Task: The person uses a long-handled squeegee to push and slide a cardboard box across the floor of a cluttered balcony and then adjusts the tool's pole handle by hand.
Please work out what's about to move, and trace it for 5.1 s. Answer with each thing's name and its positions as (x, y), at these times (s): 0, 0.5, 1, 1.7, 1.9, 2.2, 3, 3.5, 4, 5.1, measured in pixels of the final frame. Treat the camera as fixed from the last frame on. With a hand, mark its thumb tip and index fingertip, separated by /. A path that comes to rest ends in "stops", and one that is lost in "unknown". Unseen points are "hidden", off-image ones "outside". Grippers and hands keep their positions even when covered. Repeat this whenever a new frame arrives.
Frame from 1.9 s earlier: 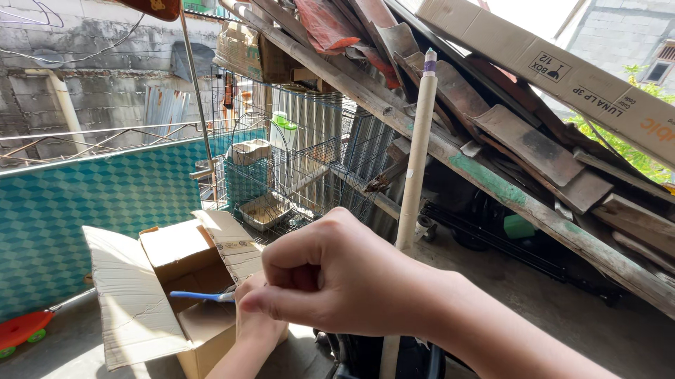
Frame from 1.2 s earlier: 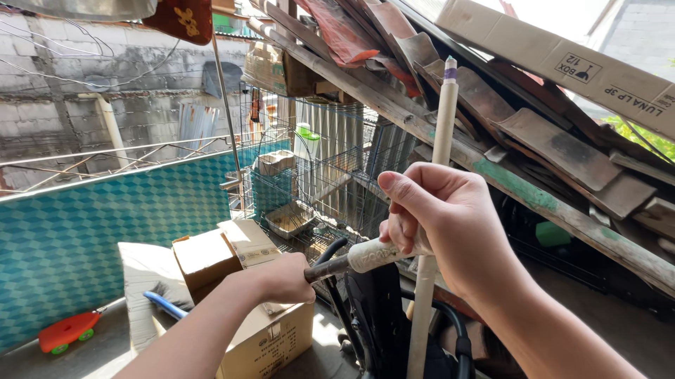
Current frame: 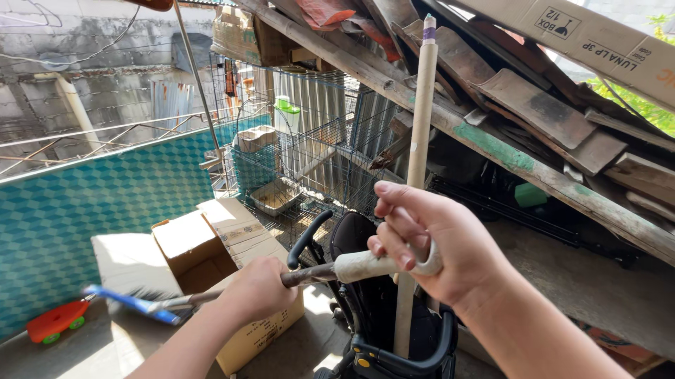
long-handled broom with blue head: (283, 280) (270, 198) (196, 287) (219, 230) (171, 276) (169, 227) (237, 255) (313, 249) (355, 201) (446, 267)
open-flapped cardboard box: (216, 284) (224, 279) (213, 263) (219, 260) (213, 258) (235, 267) (235, 267) (258, 267) (283, 250) (389, 265)
left hand: (290, 288)/(282, 301) (297, 198)/(292, 216) (234, 280)/(225, 291) (240, 244)/(235, 246) (202, 280)/(195, 286) (206, 225)/(201, 236) (265, 251)/(262, 262) (324, 253)/(323, 261) (368, 192)/(358, 211) (450, 258)/(446, 275)
right hand: (387, 189)/(390, 214) (455, 116)/(443, 136) (354, 164)/(356, 180) (289, 183)/(291, 201) (293, 184)/(296, 197) (305, 133)/(306, 145) (391, 123)/(391, 143) (443, 167)/(439, 194) (578, 97)/(554, 128) outside

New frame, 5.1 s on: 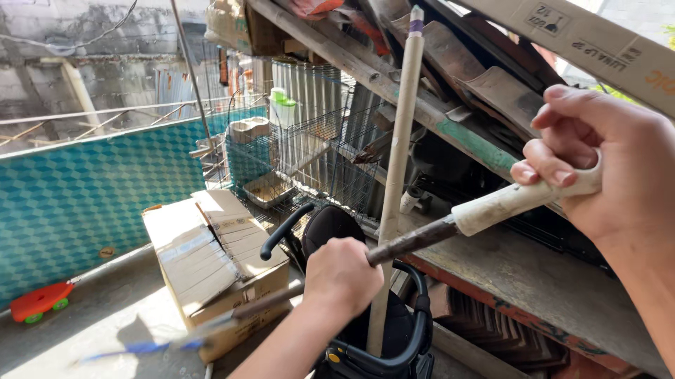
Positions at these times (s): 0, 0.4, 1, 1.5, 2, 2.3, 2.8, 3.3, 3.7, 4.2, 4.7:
long-handled broom with blue head: (343, 270) (336, 281) (285, 275) (236, 280) (184, 312) (219, 301) (210, 303) (84, 276) (73, 271) (15, 237) hidden
open-flapped cardboard box: (216, 265) (216, 265) (216, 265) (216, 265) (216, 265) (216, 265) (125, 229) (2, 201) outside outside outside
left hand: (368, 261)/(365, 277) (357, 280)/(353, 289) (300, 276)/(294, 283) (277, 297)/(274, 295) (227, 317)/(224, 321) (259, 310)/(256, 314) (247, 309)/(242, 315) (157, 258)/(154, 266) (133, 256)/(138, 261) (111, 218)/(108, 220) outside
right hand: (559, 99)/(552, 112) (456, 190)/(449, 212) (326, 205)/(328, 227) (230, 274)/(245, 281) (231, 257)/(235, 273) (237, 257)/(247, 270) (230, 255)/(237, 268) (24, 254)/(61, 262) outside outside outside

